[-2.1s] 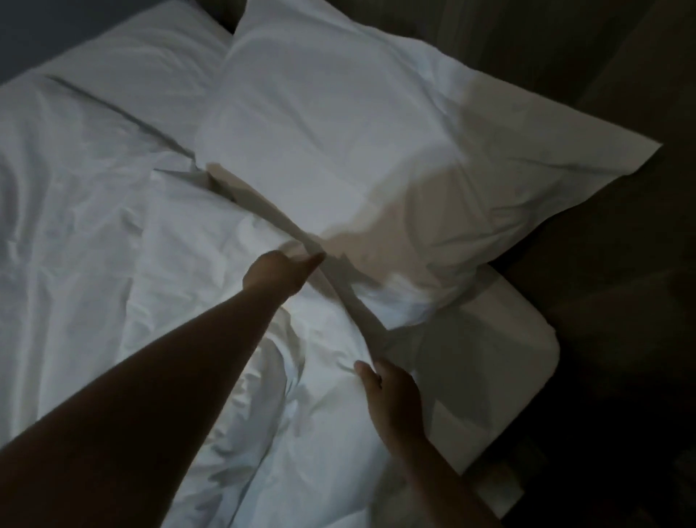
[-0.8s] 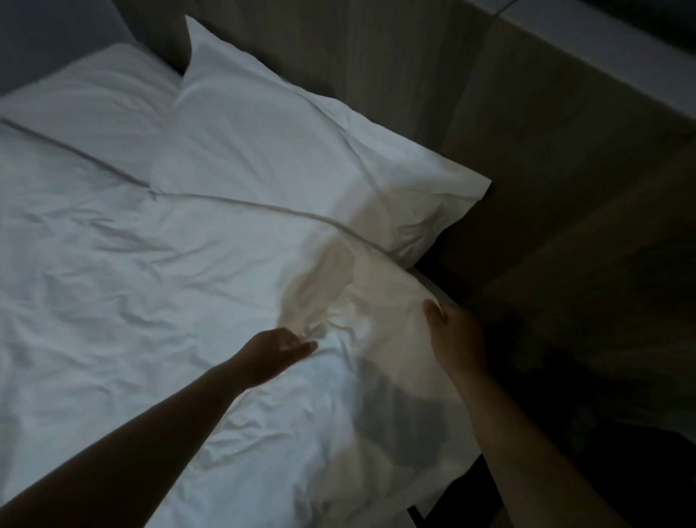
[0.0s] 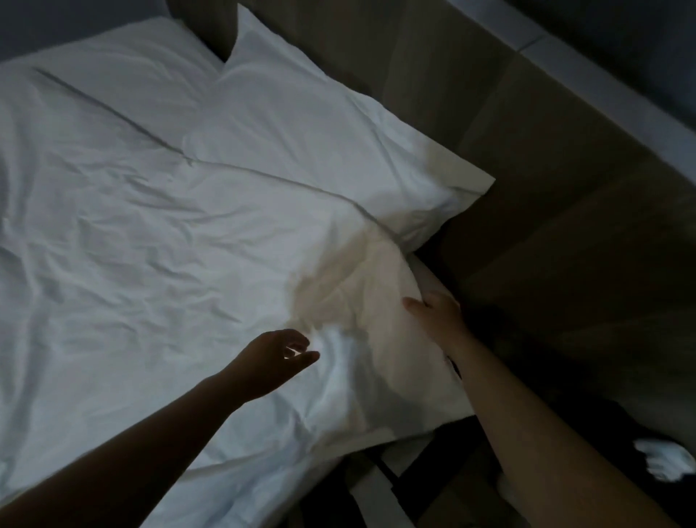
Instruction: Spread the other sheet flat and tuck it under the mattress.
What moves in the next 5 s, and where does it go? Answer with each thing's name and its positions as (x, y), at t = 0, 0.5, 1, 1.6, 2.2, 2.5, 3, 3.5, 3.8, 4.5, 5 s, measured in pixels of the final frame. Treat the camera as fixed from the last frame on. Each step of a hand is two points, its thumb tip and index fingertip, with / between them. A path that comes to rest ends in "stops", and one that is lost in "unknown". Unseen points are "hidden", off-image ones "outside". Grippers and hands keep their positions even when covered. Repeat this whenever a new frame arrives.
white duvet: (185, 288) (248, 315) (272, 319) (264, 334) (95, 373) outside (3, 284) (90, 255) (113, 237) (187, 214) (197, 180)
left hand: (318, 353)/(309, 345) (352, 453)/(353, 404) (326, 497)/(322, 409) (343, 503)/(330, 421) (281, 432)/(283, 430) (164, 338)/(171, 356) (80, 273)/(90, 283) (198, 241)/(182, 231) (230, 189)/(211, 191) (295, 184)/(275, 177) (293, 148)/(278, 175)
right hand: (403, 299)/(407, 313) (434, 414)/(437, 415) (401, 430)/(399, 435) (416, 405)/(415, 420) (409, 336)/(409, 366) (295, 216)/(320, 254) (178, 181)/(172, 177) (292, 208)/(317, 186) (286, 214)/(305, 197) (357, 244)/(378, 241) (325, 208)/(343, 215)

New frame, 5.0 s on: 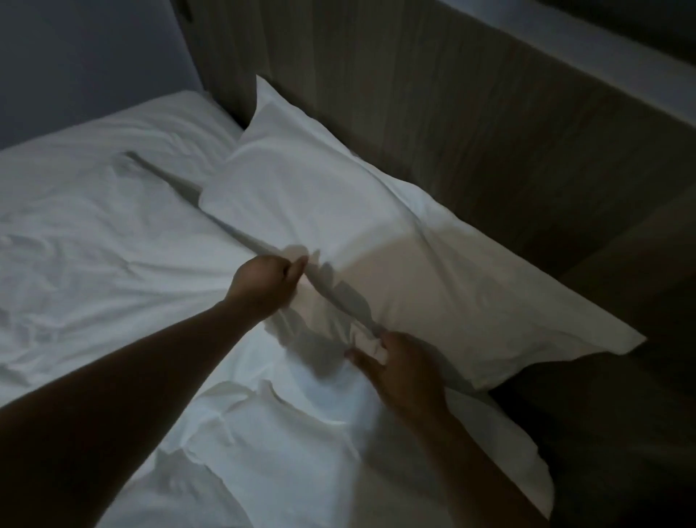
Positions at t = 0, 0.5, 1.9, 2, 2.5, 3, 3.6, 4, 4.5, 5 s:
white duvet: (174, 299) (218, 292) (147, 380) (125, 402) (32, 513) outside outside outside outside outside
left hand: (305, 253)/(284, 289) (381, 243)/(356, 267) (251, 386)/(228, 364) (229, 402)/(211, 381) outside outside outside outside outside outside
right hand: (348, 348)/(373, 346) (414, 335)/(439, 347) (378, 313)/(410, 315) (378, 327)/(411, 311) outside/(181, 486) (121, 511)/(142, 487) outside outside/(81, 506) outside/(67, 526) outside

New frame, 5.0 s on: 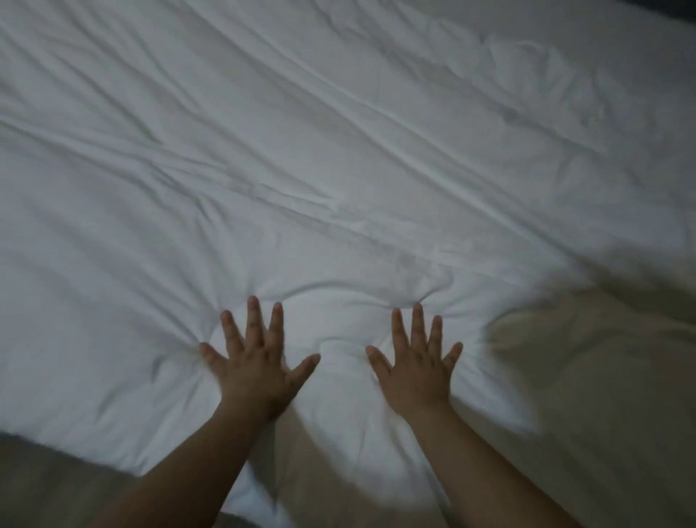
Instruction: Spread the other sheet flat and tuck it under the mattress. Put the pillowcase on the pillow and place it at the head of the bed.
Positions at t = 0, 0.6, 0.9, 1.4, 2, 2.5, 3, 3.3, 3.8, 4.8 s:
white duvet: (348, 250) (176, 124) stops
left hand: (316, 353)/(274, 302) (216, 506)/(200, 447) outside unknown
right hand: (370, 346)/(396, 311) (405, 447)/(411, 385) outside unknown

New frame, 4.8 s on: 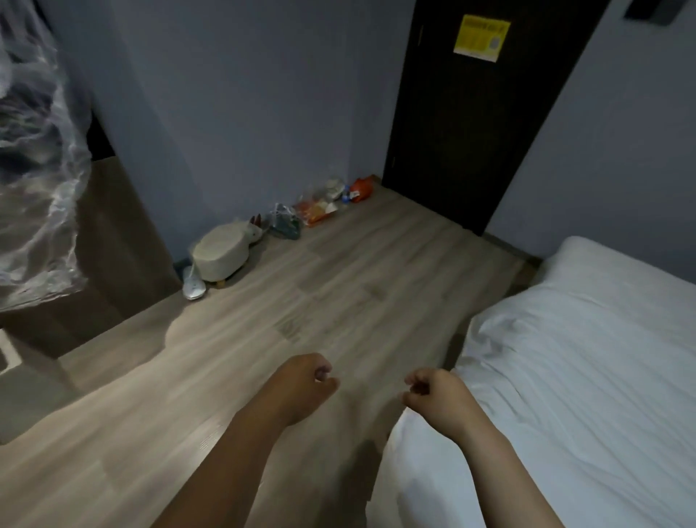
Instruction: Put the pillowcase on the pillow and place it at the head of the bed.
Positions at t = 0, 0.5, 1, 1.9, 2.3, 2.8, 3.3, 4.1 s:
white duvet: (565, 425) (565, 425) (565, 425) (565, 425) (565, 425) (565, 425) (565, 425) (657, 502)
left hand: (337, 373)/(331, 374) (383, 320)/(375, 319) (439, 255)/(432, 255) (491, 200)/(490, 197) (541, 187)/(538, 186) (599, 215)/(600, 219) (597, 230)/(597, 238) (558, 255)/(554, 250)
right hand: (403, 393)/(404, 379) (442, 346)/(444, 347) (491, 278)/(495, 282) (521, 227)/(528, 233) (570, 214)/(575, 221) (608, 242)/(613, 252) (572, 237)/(571, 250) (516, 241)/(511, 251)

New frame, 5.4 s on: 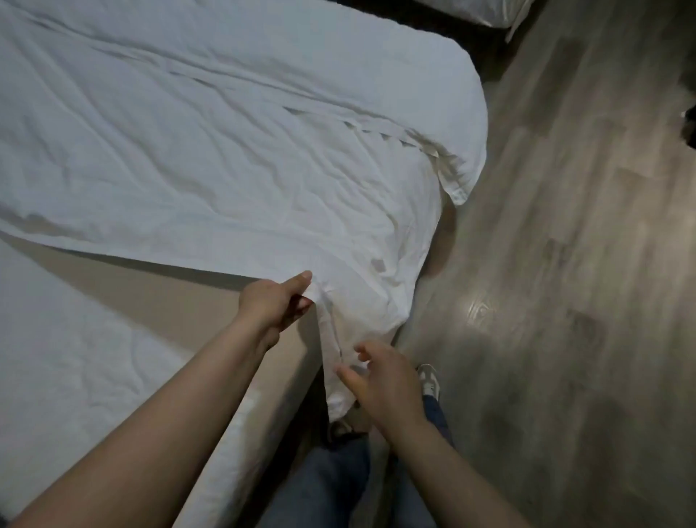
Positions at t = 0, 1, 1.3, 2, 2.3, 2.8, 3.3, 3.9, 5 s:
white duvet: (250, 152) (222, 137) (211, 134) (211, 89) (242, 60) (284, 56) (320, 56) (341, 87) (357, 167)
left hand: (311, 274)/(302, 288) (291, 280)/(283, 272) (322, 344)/(318, 301) (365, 196)/(333, 225) (421, 91)/(373, 125) outside outside outside (451, 35)/(443, 34)
right hand: (336, 361)/(352, 345) (393, 324)/(389, 338) (388, 297)/(396, 311) (474, 228)/(468, 252) (532, 132)/(521, 170) outside/(567, 51) outside outside (479, 82)/(489, 87)

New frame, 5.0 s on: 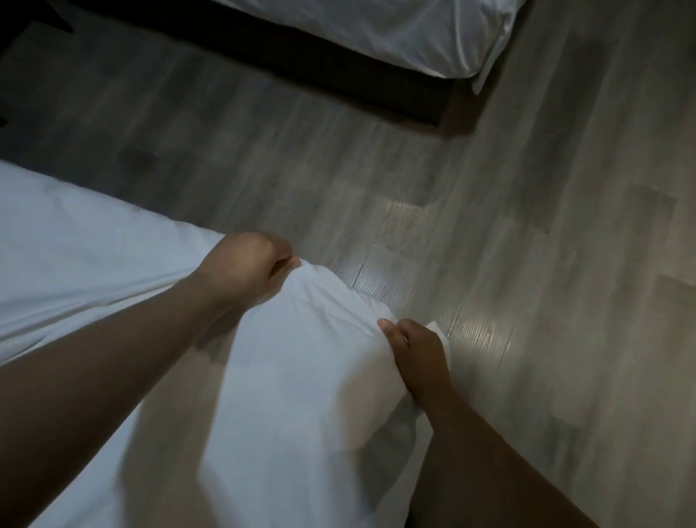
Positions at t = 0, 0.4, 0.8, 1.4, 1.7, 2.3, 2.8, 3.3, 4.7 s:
white duvet: (228, 370) (235, 372) (194, 325) (175, 306) stops
left hand: (296, 260)/(271, 270) (310, 271)/(290, 283) (291, 300)/(279, 286) outside unknown
right hand: (384, 321)/(401, 349) (393, 320)/(407, 350) (407, 359)/(428, 346) outside unknown

